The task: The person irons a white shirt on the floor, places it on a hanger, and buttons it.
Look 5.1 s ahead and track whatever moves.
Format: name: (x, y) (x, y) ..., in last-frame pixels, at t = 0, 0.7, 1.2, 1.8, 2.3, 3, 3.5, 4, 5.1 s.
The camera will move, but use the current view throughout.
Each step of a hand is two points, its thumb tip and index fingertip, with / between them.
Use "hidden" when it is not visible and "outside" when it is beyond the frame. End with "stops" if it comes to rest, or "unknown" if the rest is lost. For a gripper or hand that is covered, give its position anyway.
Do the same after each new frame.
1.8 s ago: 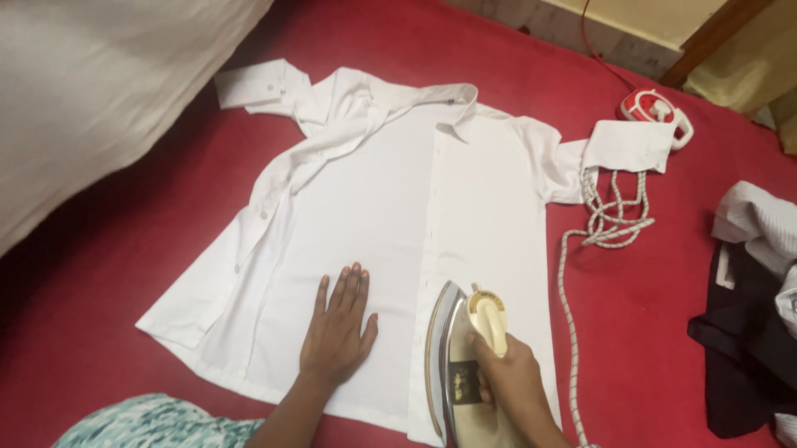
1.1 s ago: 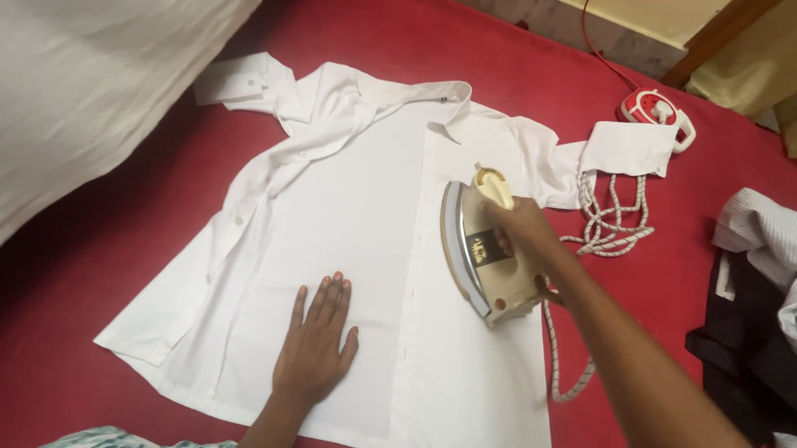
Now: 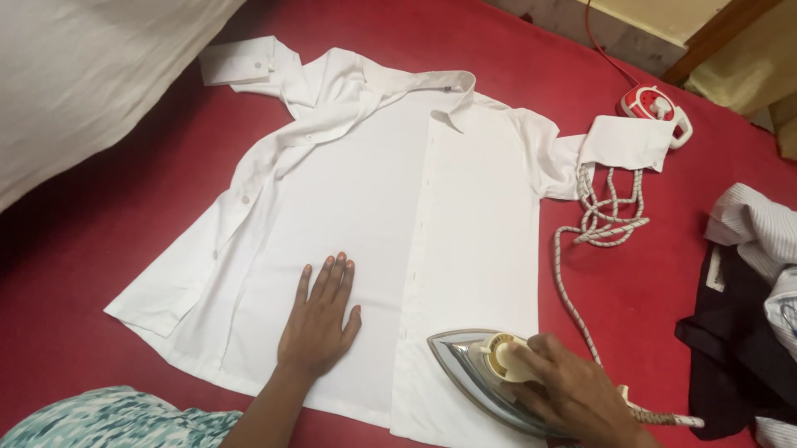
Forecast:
cream and steel clothes iron: (513, 383) (512, 383) (513, 372) (515, 249) (505, 343) (470, 382) (477, 299) (463, 199) (517, 350)
left hand: (355, 307)/(347, 262) (357, 307)/(346, 262) (356, 309)/(346, 264) (354, 306)/(346, 260) (354, 306)/(344, 261) (354, 305)/(344, 259) (350, 312)/(341, 267) (347, 308)/(338, 279) (352, 302)/(345, 258)
right hand: (510, 391)/(512, 340) (514, 386)/(484, 333) (516, 357)/(518, 307) (502, 217)/(523, 213) (495, 335)/(494, 315) (487, 386)/(488, 377) (467, 264)/(488, 272) (460, 145)/(471, 168) (524, 292)/(527, 306)

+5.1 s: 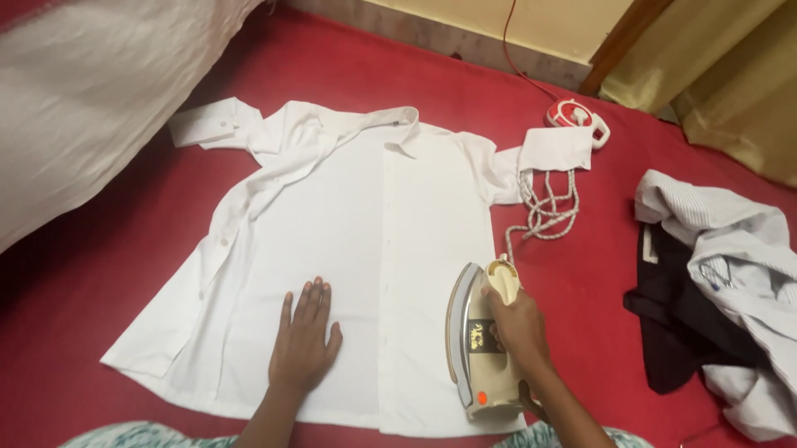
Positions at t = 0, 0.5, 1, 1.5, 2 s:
cream and steel clothes iron: (488, 342) (457, 376) (437, 376) (509, 328) (559, 280)
right hand: (485, 289)/(492, 302) (458, 326)/(461, 338) (432, 334)/(439, 339) (504, 286)/(513, 289) (556, 246)/(564, 251)

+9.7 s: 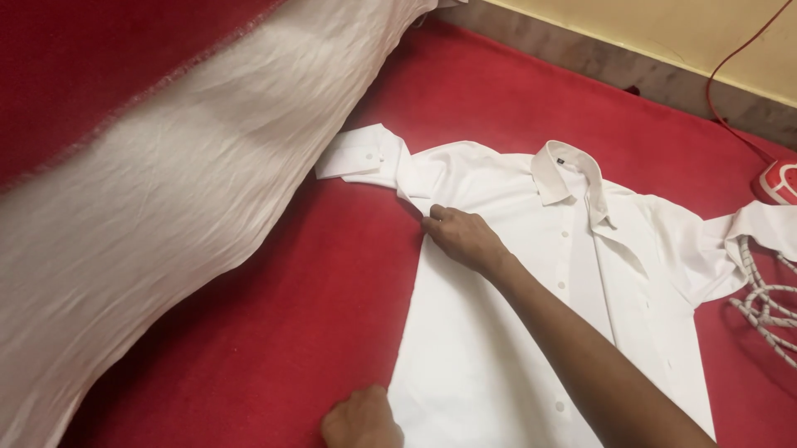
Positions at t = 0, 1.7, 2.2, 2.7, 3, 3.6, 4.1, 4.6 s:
cream and steel clothes iron: hidden outside outside outside outside outside (473, 384) outside
white button-up shirt: (554, 305) (584, 368) stops
left hand: (381, 423)/(372, 404) outside/(409, 382) outside (391, 429)/(366, 414) (392, 417)/(366, 398) (389, 440)/(369, 403) outside/(363, 405) (322, 391)/(316, 381)

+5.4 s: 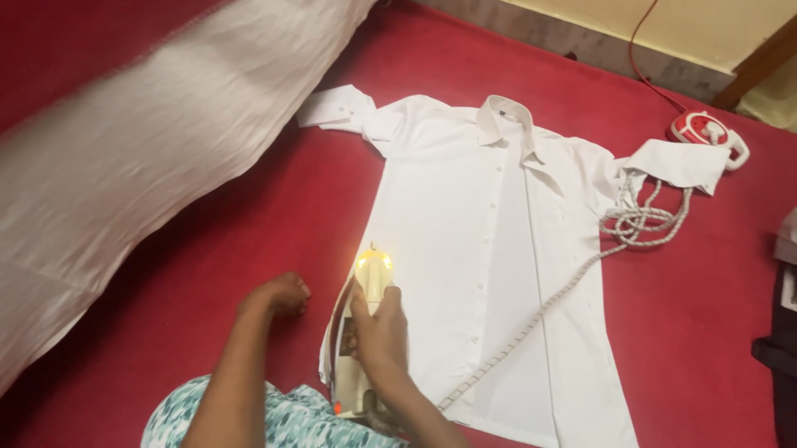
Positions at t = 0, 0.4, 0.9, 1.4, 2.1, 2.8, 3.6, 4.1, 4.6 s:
cream and steel clothes iron: (364, 339) (394, 348) (447, 354) (434, 292) (448, 183) (363, 244) (448, 145) (449, 95) (435, 85)
left hand: (300, 300)/(300, 294) (328, 332)/(313, 339) (328, 357)/(315, 340) (354, 305)/(334, 310) (345, 316)/(332, 303) (314, 272)/(316, 284) (431, 173)/(445, 156) (400, 82)/(404, 65) (378, 183)/(375, 154)
right hand: (353, 287)/(368, 303) (377, 298)/(392, 306) (445, 324)/(457, 340) (437, 271)/(445, 287) (466, 154)/(473, 166) (378, 255)/(392, 258) (455, 181)/(460, 195) (450, 152)/(454, 163) (431, 92)/(436, 103)

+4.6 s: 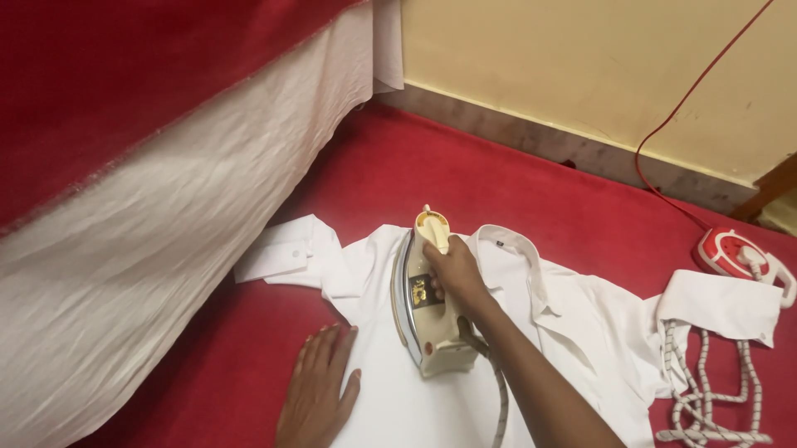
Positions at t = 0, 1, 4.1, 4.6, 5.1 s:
cream and steel clothes iron: (432, 296) (419, 421) (444, 380) (451, 333) (439, 410)
left hand: (355, 370)/(352, 326) (316, 354)/(312, 320) unknown
right hand: (425, 244)/(432, 254) (418, 395)/(430, 398) (454, 330)/(463, 341) (482, 280)/(475, 287) (476, 350)/(469, 357)

